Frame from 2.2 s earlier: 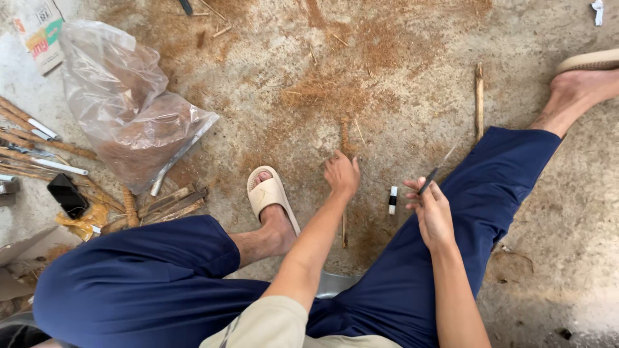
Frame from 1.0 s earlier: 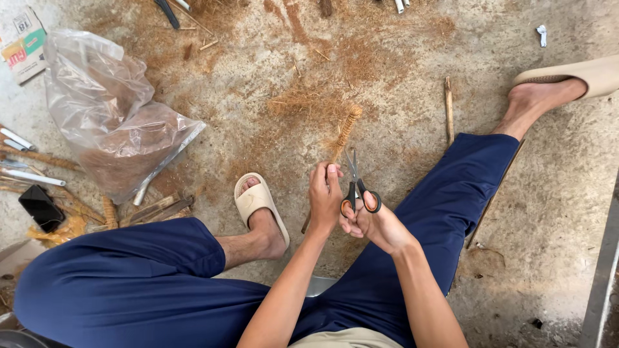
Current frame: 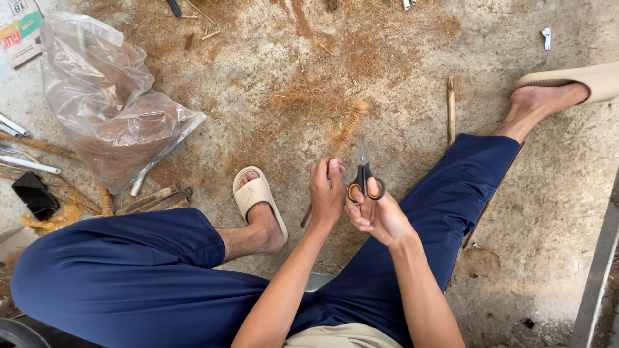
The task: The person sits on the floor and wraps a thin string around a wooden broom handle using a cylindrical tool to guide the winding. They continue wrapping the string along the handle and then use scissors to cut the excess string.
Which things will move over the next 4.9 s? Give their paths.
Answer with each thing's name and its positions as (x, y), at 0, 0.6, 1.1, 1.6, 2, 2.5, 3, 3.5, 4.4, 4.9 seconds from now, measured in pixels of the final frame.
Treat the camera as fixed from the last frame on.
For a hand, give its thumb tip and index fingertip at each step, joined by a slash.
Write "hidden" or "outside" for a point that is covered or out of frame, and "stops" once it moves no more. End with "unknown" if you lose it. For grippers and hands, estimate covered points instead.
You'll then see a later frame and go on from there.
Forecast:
wooden stick wrapped with coconut fiber: (333, 160) (316, 178) (316, 204) (317, 208) (313, 206) (313, 203) (317, 206) (314, 202) (306, 199) (314, 203)
black and orange scissors: (364, 172) (377, 184) (376, 183) (375, 180) (379, 182) (379, 182) (382, 183) (379, 183) (380, 181) (372, 186)
left hand: (333, 161)/(339, 162) (307, 172)/(323, 175) (306, 201)/(324, 202) (309, 206)/(332, 206) (305, 204)/(328, 203) (306, 206)/(330, 207) (309, 208)/(328, 207) (308, 208)/(320, 205) (302, 205)/(312, 197) (308, 207)/(324, 204)
right hand: (377, 176)/(361, 201) (362, 199)/(377, 197) (375, 200)/(407, 183) (384, 189)/(408, 188) (382, 197)/(410, 187) (383, 200)/(406, 189) (385, 199)/(411, 191) (386, 197)/(410, 195) (385, 197)/(405, 196) (379, 202)/(399, 195)

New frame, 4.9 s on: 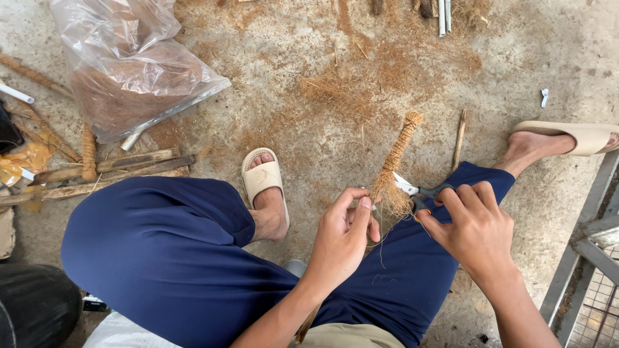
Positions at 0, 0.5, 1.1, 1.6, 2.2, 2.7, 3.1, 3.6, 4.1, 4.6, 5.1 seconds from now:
wooden stick wrapped with coconut fiber: (372, 198) (370, 198) (369, 192) (372, 194) (388, 199) (395, 200) (398, 203) (397, 202) (353, 181) (367, 186) (365, 190)
black and orange scissors: (419, 193) (424, 196) (424, 191) (419, 235) (432, 239) (434, 239) (431, 229) (423, 225) (473, 268) (407, 198) (411, 178)
left hand: (370, 200)/(379, 201) (366, 198)/(375, 200) (365, 201)/(366, 195) (369, 201)/(374, 194) (383, 210)/(385, 198) (387, 212)/(390, 199) (391, 217)/(394, 204) (390, 215)/(391, 201) (353, 192)/(361, 183) (364, 195)/(374, 186) (360, 193)/(378, 190)
right hand: (422, 209)/(447, 207) (424, 209)/(449, 207) (423, 204)/(451, 205) (409, 249)/(428, 236) (443, 267)/(442, 268) (455, 267)/(443, 270) (457, 257)/(430, 262) (435, 251)/(443, 262) (503, 293)/(481, 289) (402, 219)/(426, 213) (415, 192)/(436, 188)

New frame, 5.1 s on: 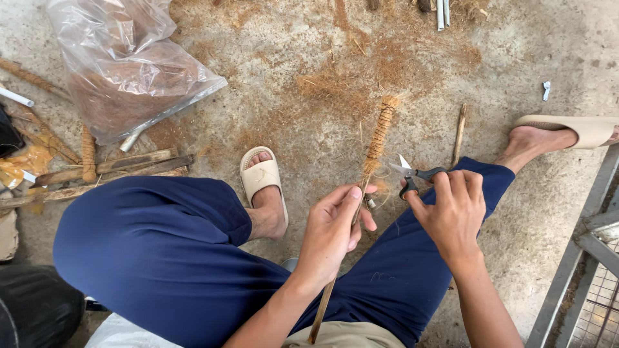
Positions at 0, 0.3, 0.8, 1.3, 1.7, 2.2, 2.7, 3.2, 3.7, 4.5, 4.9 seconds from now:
black and orange scissors: (411, 174) (406, 181) (408, 178) (403, 187) (400, 181) (395, 183) (405, 183) (409, 184) (413, 180) (407, 189) (409, 188)
left hand: (357, 191)/(376, 188) (362, 193)/(379, 187) (364, 194)/(375, 188) (359, 195)/(367, 185) (361, 195)/(365, 181) (357, 192)/(363, 183) (356, 191)/(365, 182) (358, 192)/(373, 186) (360, 193)/(376, 189) (366, 195)/(370, 177) (370, 201)/(373, 179)
right hand: (415, 188)/(436, 184) (411, 190)/(433, 187) (416, 189)/(432, 188) (407, 200)/(434, 196) (407, 194)/(430, 196) (405, 197)/(426, 198) (412, 193)/(433, 195) (417, 195)/(439, 196) (422, 188)/(441, 190) (413, 201)/(436, 201) (414, 198)/(436, 204)

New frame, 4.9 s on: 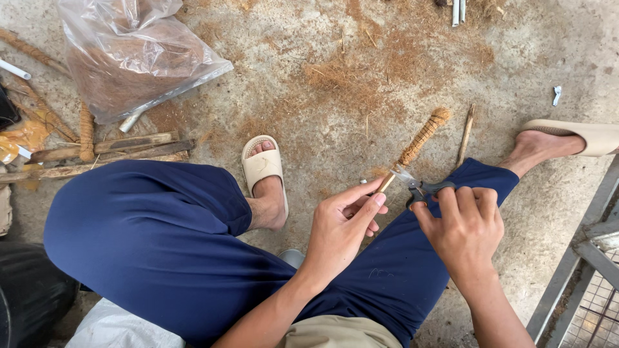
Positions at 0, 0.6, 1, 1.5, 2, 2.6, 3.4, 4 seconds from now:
wooden stick wrapped with coconut fiber: (384, 185) (389, 191) (413, 208) (399, 196) (404, 196) (402, 194) (398, 185) (412, 200)
black and orange scissors: (418, 188) (411, 228) (436, 224) (443, 232) (444, 190) (449, 184) (457, 186) (460, 188)
left hand: (379, 199)/(382, 177) (388, 207)/(389, 185) (405, 224)/(410, 203) (396, 215)/(399, 191) (396, 213)/(400, 193) (397, 213)/(399, 197) (392, 205)/(392, 187) (397, 216)/(397, 200)
right hand: (422, 198)/(444, 205) (402, 260)/(415, 252) (446, 259)/(441, 263) (461, 266)/(442, 268) (432, 206)/(460, 209) (452, 201)/(480, 200) (453, 205)/(472, 204) (461, 204)/(495, 204)

